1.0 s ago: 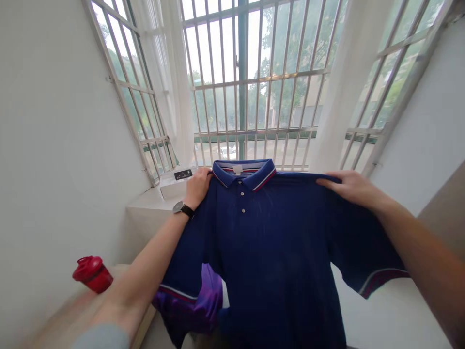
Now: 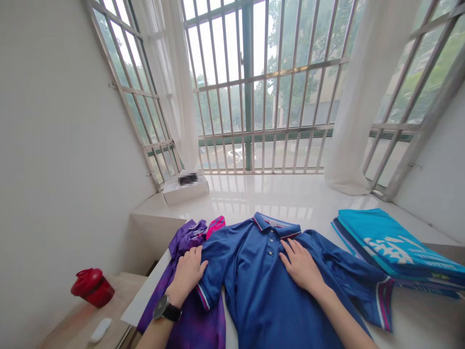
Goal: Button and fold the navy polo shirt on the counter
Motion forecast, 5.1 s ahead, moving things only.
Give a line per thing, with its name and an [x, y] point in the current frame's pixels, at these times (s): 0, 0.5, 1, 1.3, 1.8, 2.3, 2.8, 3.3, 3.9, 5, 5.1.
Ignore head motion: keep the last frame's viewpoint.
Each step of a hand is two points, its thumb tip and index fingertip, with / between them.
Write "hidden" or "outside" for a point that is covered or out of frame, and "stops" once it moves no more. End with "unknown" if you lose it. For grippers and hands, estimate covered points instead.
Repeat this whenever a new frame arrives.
navy polo shirt: [280, 296] [278, 298] [282, 305] [287, 298] [288, 294] [279, 300] [270, 305] [264, 308] [266, 301] [260, 294] [258, 293]
left hand: [203, 260]/[202, 247] [200, 215]/[204, 207] [228, 296]/[228, 302] [245, 294]/[240, 305] [267, 305]/[252, 269] [221, 277]/[219, 267] outside/[190, 284] [150, 346]/[159, 316] [213, 249]/[207, 240] [193, 210]/[191, 209] [187, 213]/[187, 210]
right hand: [281, 254]/[282, 241] [279, 249]/[282, 237] [280, 245]/[282, 234] [301, 251]/[298, 248] [300, 257]/[297, 252] [300, 257]/[297, 252] [300, 256]/[297, 252] [299, 256]/[297, 251] [300, 257]/[297, 251] [299, 257]/[296, 244] [297, 258]/[295, 246]

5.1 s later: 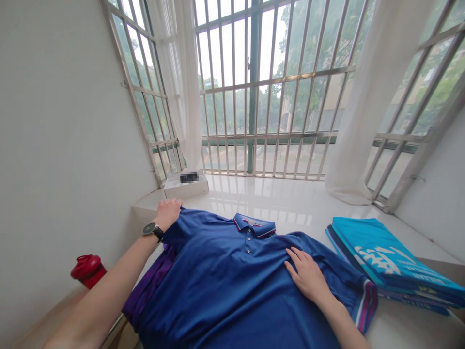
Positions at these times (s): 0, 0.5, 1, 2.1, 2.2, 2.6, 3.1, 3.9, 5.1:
left hand: [183, 208]/[184, 206] [244, 246]/[237, 231] [230, 242]/[226, 228] [260, 243]/[253, 233] [261, 243]/[254, 232] [260, 243]/[253, 230] [264, 247]/[255, 230] [266, 251]/[255, 231] [257, 241]/[257, 240]
right hand: [287, 261]/[286, 250] [287, 264]/[289, 251] [279, 270]/[283, 252] [316, 264]/[315, 259] [317, 264]/[317, 258] [326, 263]/[323, 256] [329, 272]/[331, 260] [383, 255]/[381, 260] [301, 243]/[299, 238]

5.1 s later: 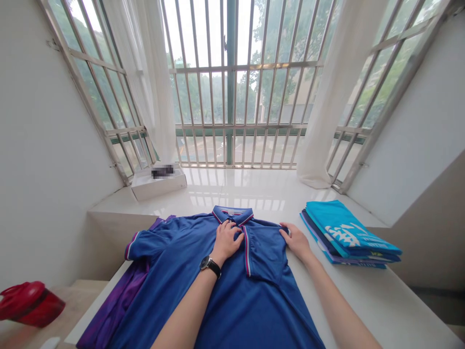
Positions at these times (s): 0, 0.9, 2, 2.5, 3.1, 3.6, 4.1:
left hand: [242, 233]/[241, 232] [248, 243]/[250, 228] [227, 231]/[226, 220] [228, 233]/[219, 218] [144, 249]/[135, 259] [158, 253]/[149, 257] [154, 254]/[149, 261]
right hand: [282, 229]/[279, 224] [282, 229]/[283, 230] [264, 227]/[265, 222] [251, 229]/[259, 218] stops

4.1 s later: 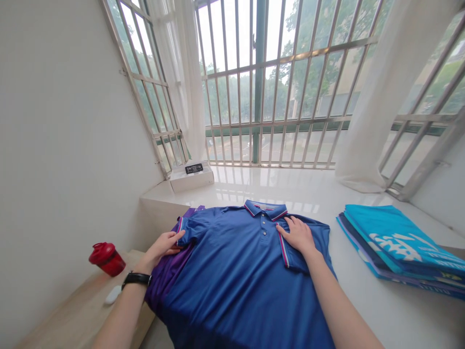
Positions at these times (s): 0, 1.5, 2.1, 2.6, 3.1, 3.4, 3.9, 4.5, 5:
navy polo shirt: [253, 281] [254, 275] [255, 261] [255, 260] [255, 261] [255, 261] [256, 263] [258, 269] [261, 280]
left hand: [187, 234]/[183, 239] [230, 217]/[233, 217] [226, 212]/[223, 211] [224, 208]/[223, 210] [223, 207]/[224, 209] [224, 208]/[224, 210] [216, 213]/[218, 207] [182, 296]/[184, 287] [173, 316]/[169, 321]
right hand: [278, 225]/[285, 218] [256, 219]/[255, 220] [243, 220]/[246, 224] [247, 214]/[248, 216] [249, 217]/[250, 220] [250, 218]/[251, 223] stops

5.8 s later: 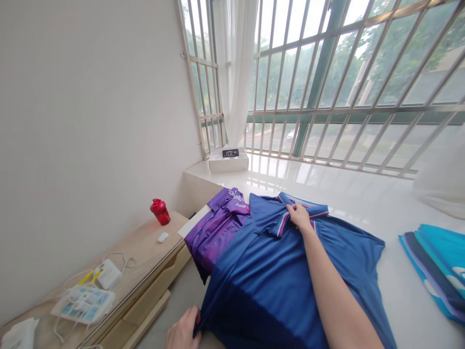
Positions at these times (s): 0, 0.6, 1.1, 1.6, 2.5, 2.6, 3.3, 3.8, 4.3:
navy polo shirt: [292, 271] [290, 271] [288, 260] [290, 260] [287, 253] [288, 251] [289, 264] [288, 263] [289, 259]
left hand: [191, 335]/[198, 327] [223, 273]/[226, 272] [260, 200]/[259, 194] [267, 189]/[261, 190] [277, 208]/[276, 199] [278, 209]/[276, 199] [276, 206]/[277, 198] [327, 226]/[320, 222] [329, 230]/[325, 222]
right hand: [288, 205]/[288, 208] [287, 209]/[287, 210] [289, 210]/[288, 210] [288, 208]/[289, 211] [275, 216]/[282, 216] [274, 220]/[280, 220] [358, 224]/[356, 226] [372, 242]/[370, 240] [383, 240]/[378, 236]

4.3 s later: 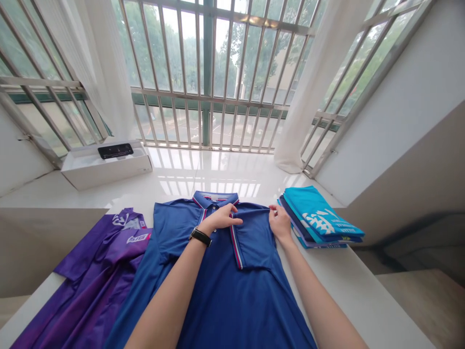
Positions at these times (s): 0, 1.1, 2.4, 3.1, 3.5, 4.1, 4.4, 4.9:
navy polo shirt: [214, 273] [213, 267] [213, 271] [215, 274] [214, 276] [212, 290] [214, 284] [219, 278]
left hand: [241, 222]/[237, 214] [231, 215]/[229, 214] [228, 215]/[223, 221] [235, 221]/[229, 225] [235, 224]/[230, 228] [229, 226]/[226, 228] [231, 218]/[229, 218] [238, 218]/[231, 205]
right hand: [272, 211]/[269, 207] [256, 204]/[265, 216] [265, 207]/[264, 210] [272, 210]/[267, 211] [274, 203]/[271, 201] [291, 292]/[287, 280] [303, 297]/[291, 280] [244, 232]/[252, 219]

